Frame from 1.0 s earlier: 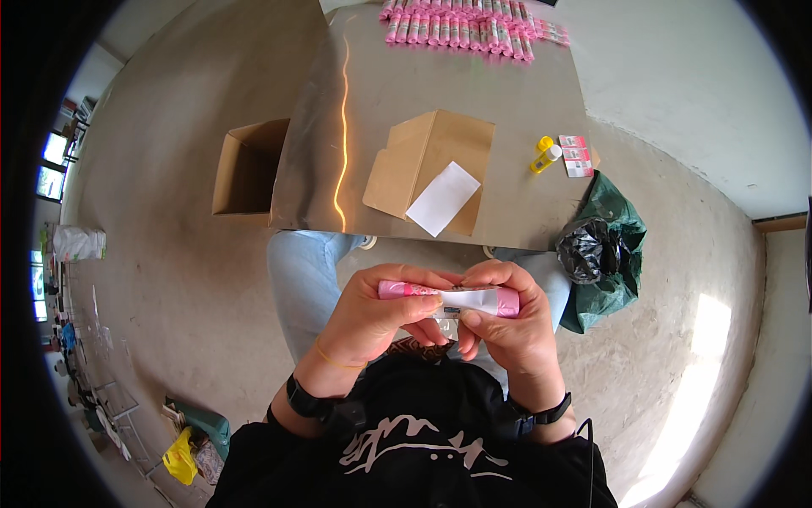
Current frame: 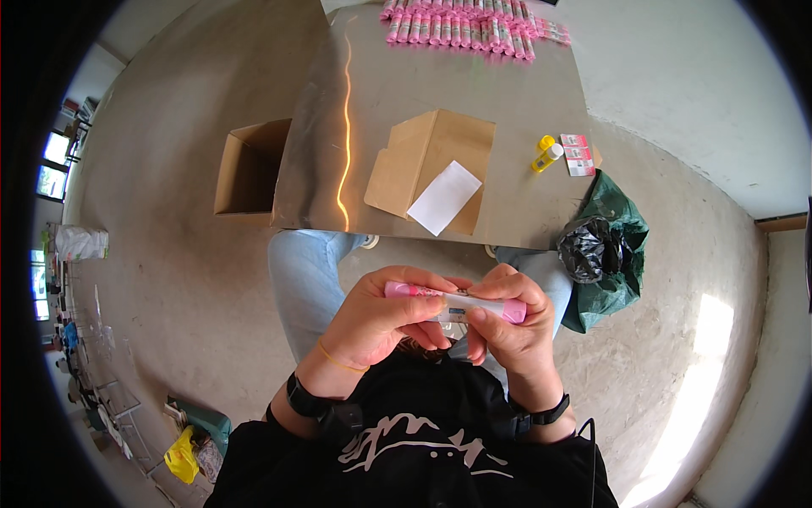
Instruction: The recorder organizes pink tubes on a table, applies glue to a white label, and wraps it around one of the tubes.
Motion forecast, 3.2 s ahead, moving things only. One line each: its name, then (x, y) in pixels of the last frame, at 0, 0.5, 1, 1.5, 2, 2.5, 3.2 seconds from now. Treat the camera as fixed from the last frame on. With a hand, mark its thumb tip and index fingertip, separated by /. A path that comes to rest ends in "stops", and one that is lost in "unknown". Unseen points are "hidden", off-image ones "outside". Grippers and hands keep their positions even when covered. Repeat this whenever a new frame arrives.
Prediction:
pink tube with white label: (455, 302) (457, 312) (452, 316) (452, 317) (451, 317) (440, 265) (432, 282)
left hand: (436, 299)/(449, 291) (441, 331)/(455, 309) (438, 334)/(448, 312) (433, 324)/(440, 312) (431, 322)/(433, 308) (448, 280)/(415, 211) (418, 237)/(422, 225)
right hand: (472, 314)/(476, 299) (479, 318)/(483, 303) (480, 324)/(478, 306) (475, 339)/(472, 317) (471, 341)/(476, 322) (444, 305)/(472, 261) (449, 290)/(429, 282)

